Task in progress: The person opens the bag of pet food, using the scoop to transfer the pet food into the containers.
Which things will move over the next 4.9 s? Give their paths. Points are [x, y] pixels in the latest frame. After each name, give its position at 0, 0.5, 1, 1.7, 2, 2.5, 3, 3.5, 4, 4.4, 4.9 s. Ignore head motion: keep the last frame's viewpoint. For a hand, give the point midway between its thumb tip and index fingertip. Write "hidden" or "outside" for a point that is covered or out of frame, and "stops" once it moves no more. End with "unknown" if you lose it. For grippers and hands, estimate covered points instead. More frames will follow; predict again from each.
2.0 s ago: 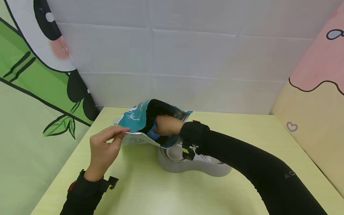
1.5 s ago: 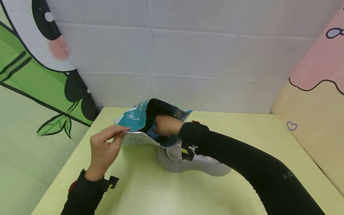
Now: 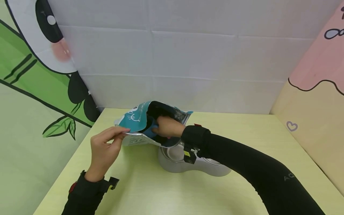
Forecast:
teal and white pet food bag: [150, 125] [147, 128] [147, 127] [148, 126] [150, 124] [153, 123] [152, 122] [150, 125] [148, 127] [145, 128] [143, 130]
blue plastic scoop: [152, 130] [147, 128] [143, 129] [148, 125] [150, 123] [154, 121] [155, 121] [154, 125] [153, 128] [152, 130] [154, 130]
right hand: [153, 131] [149, 129] [145, 131] [150, 127] [153, 126] [157, 125] [160, 127] [161, 133] [160, 137] [161, 141] [164, 142]

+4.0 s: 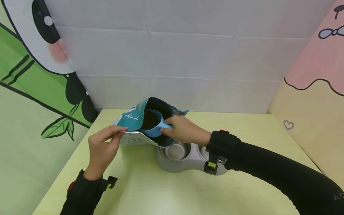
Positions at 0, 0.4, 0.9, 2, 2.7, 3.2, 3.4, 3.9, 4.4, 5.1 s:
teal and white pet food bag: [148, 124] [146, 125] [144, 127] [146, 123] [146, 123] [146, 123] [146, 122] [145, 121] [144, 121] [142, 120]
blue plastic scoop: [153, 124] [153, 126] [155, 126] [159, 120] [161, 120] stops
left hand: [121, 130] [118, 131] [116, 132] [117, 128] [118, 127] [118, 126] [117, 125] [117, 122] [116, 122] [114, 119]
right hand: [160, 133] [162, 136] [165, 137] [170, 132] [172, 133] [176, 134] stops

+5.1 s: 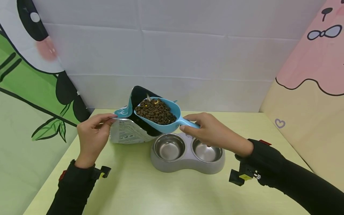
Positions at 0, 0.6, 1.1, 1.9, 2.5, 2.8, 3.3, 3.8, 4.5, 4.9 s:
blue plastic scoop: [162, 115] [161, 115] [161, 115] [177, 108] [204, 113] [211, 119] [218, 127] [219, 134] [223, 144] [224, 148]
left hand: [110, 117] [109, 115] [108, 113] [106, 110] [106, 111] stops
right hand: [176, 129] [176, 130] [176, 130] [189, 121] [215, 129] [222, 134] [228, 140] [229, 146] [236, 152] [237, 155]

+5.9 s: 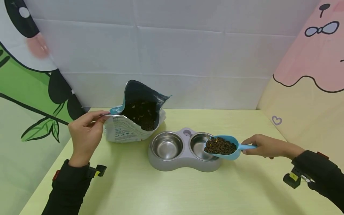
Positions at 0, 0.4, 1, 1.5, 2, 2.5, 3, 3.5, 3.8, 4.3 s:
blue plastic scoop: [225, 147] [225, 147] [225, 146] [226, 145] [225, 144] [225, 141] [225, 140] [226, 139] [227, 138] [227, 136]
right hand: [235, 151] [236, 151] [236, 151] [238, 150] [235, 147] [234, 144] [234, 143] [236, 142] [236, 141] [237, 138]

